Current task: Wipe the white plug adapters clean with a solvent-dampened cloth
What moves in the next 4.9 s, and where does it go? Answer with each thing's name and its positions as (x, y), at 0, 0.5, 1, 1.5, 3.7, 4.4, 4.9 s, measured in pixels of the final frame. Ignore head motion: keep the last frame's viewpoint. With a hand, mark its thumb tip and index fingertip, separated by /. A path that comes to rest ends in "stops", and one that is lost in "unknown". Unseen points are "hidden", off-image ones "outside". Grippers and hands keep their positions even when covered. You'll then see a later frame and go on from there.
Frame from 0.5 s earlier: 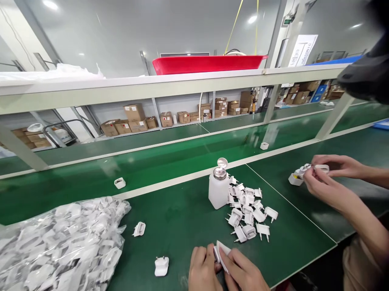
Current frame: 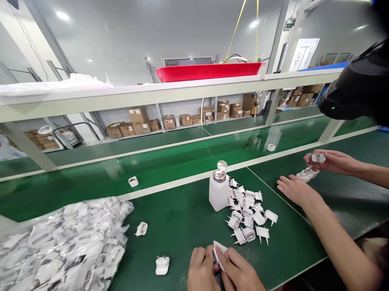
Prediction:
white cleaning cloth: (220, 253) (219, 254) (222, 256) (222, 253) (244, 276) (227, 259) (237, 258)
right hand: (228, 270)/(211, 254) (227, 267)/(211, 260) (226, 271)/(212, 264) (223, 272)/(213, 259) (242, 270)/(229, 261) (298, 179)/(278, 182) unknown

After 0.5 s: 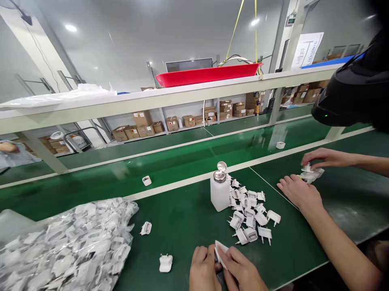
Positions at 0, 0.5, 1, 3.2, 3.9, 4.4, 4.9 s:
white cleaning cloth: (221, 253) (224, 255) (224, 252) (246, 275) (229, 258) (239, 257) (249, 255)
right hand: (229, 266)/(213, 258) (229, 270)/(214, 263) (225, 271)/(215, 257) (244, 269)/(231, 260) (299, 179)/(279, 181) unknown

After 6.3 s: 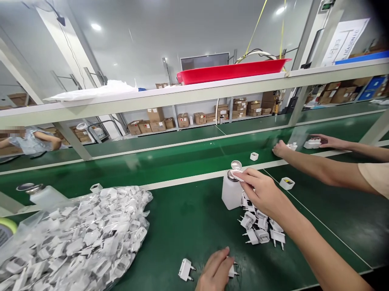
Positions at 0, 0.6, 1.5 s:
white cleaning cloth: (238, 175) (245, 176) (237, 271)
left hand: (224, 272)/(233, 258) (230, 280)/(229, 253) (213, 277)/(228, 260)
right hand: (243, 179)/(232, 176) (244, 180)/(237, 179) (253, 257)/(245, 242)

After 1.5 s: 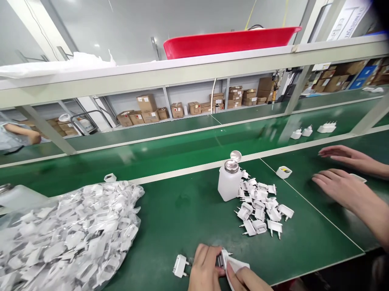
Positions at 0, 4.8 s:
white plug adapter: (221, 259) (220, 244)
left hand: (208, 271)/(223, 253) (219, 253)/(212, 234)
right hand: (250, 251)/(241, 236) (225, 252)/(218, 252)

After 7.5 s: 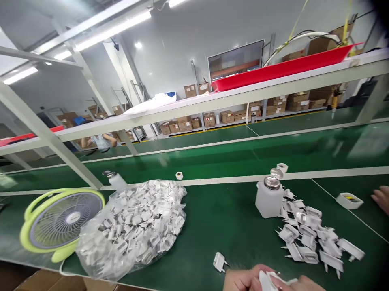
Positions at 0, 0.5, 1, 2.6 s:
white plug adapter: hidden (242, 250) (307, 230) hidden
white plug adapter: (219, 261) (219, 261) (219, 261) (271, 274)

